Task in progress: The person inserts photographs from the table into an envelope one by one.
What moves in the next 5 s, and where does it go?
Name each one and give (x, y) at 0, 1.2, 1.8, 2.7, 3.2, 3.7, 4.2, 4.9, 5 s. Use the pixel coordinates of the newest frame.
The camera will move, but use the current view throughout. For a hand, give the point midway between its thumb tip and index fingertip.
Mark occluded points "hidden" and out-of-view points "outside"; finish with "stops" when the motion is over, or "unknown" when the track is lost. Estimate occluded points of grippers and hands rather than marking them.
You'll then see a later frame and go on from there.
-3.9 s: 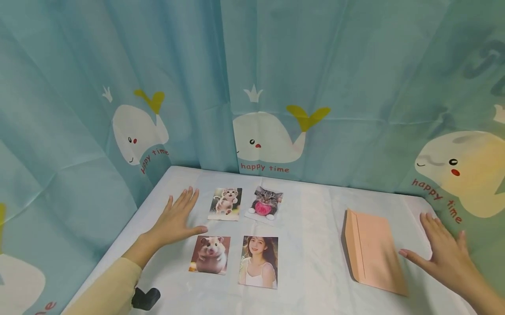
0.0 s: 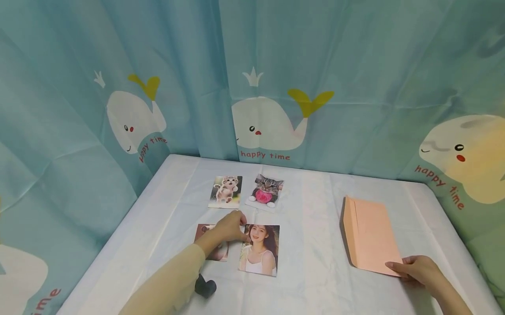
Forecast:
pink envelope: (371, 236) (367, 230) (366, 224) (356, 203) (348, 185) (328, 180) (328, 181) stops
photo of a woman: (260, 249) (259, 246) (261, 242) (269, 218) (270, 207) (268, 197) (273, 193) (277, 190) (278, 190)
photo of a hamster: (212, 243) (212, 243) (204, 243) (205, 235) stops
left hand: (247, 233) (245, 235) (246, 229) (251, 207) (249, 196) (244, 187) (251, 182) (259, 181) (260, 181)
right hand: (393, 268) (394, 260) (392, 253) (378, 242) (361, 225) (340, 221) stops

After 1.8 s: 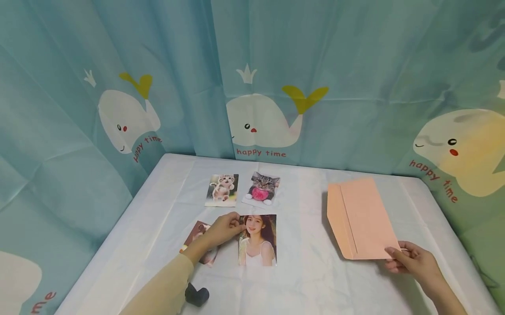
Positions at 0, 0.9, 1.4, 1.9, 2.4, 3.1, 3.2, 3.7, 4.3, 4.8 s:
pink envelope: (362, 220) (352, 199) (344, 181) (324, 177) (324, 179) (323, 180) (321, 182) (321, 181) (327, 180) (327, 181)
photo of a woman: (258, 240) (265, 216) (266, 205) (263, 197) (268, 192) (273, 189) (274, 188) (281, 187) (290, 187) (292, 188)
left hand: (243, 227) (248, 206) (245, 195) (240, 186) (247, 181) (255, 180) (256, 180) (262, 178) (274, 176) (277, 174)
right hand: (387, 248) (374, 238) (357, 221) (336, 217) stops

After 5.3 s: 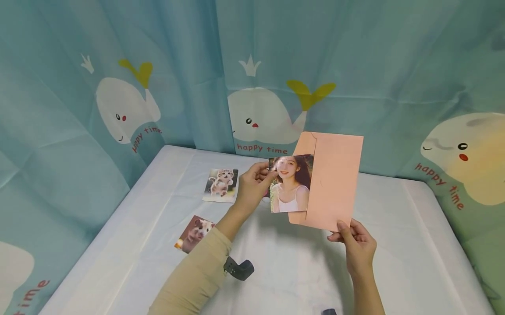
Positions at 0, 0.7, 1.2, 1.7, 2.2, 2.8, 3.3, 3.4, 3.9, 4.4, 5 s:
photo of a woman: (290, 184) (296, 187) (296, 186) (303, 184) (305, 184) (306, 184) (304, 185) (305, 185) (303, 184) (307, 181) (310, 182)
left hand: (275, 169) (282, 181) (286, 185) (287, 197) (292, 199) (292, 207) (293, 210) (294, 210) (294, 202) (301, 200) (305, 203)

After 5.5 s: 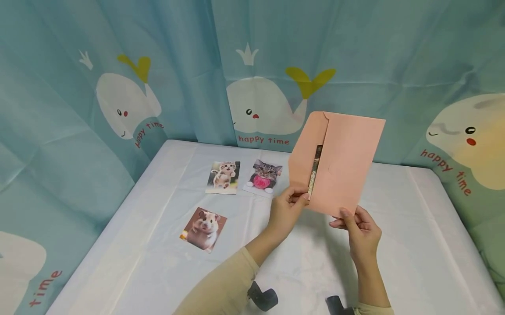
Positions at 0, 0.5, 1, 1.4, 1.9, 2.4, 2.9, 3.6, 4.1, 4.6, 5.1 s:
pink envelope: (337, 164) (331, 164) (327, 165) (325, 165) (327, 166) (343, 168) (328, 179) stops
photo of a woman: (315, 171) (309, 172) (307, 168) (308, 163) (307, 166) (326, 166) (313, 178) stops
left hand: (309, 192) (306, 185) (305, 180) (305, 174) (303, 177) (285, 193) (260, 197) (210, 196) (186, 206) (198, 188) (206, 183)

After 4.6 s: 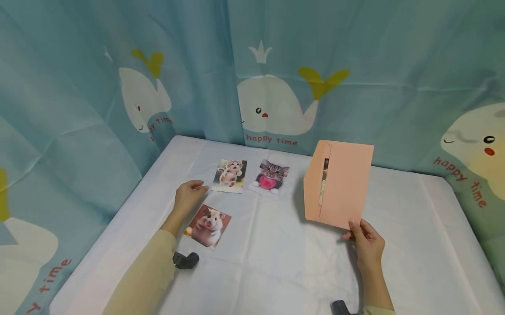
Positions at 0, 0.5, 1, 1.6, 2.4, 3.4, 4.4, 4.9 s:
photo of a pale kitten with raised paws: (230, 175) (230, 175) (229, 173) (225, 167) (241, 170) (274, 183) (301, 190) (301, 189)
left hand: (204, 185) (212, 181) (216, 188) (216, 189) (229, 190) (258, 208) (284, 214) (284, 213)

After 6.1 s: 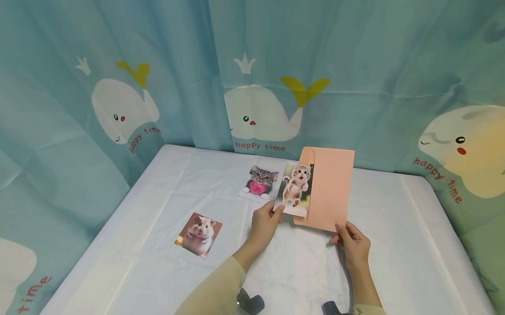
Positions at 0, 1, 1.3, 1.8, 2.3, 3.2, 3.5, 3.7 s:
left hand: (281, 211) (282, 204) (284, 207) (286, 208) (285, 205) (286, 198) stops

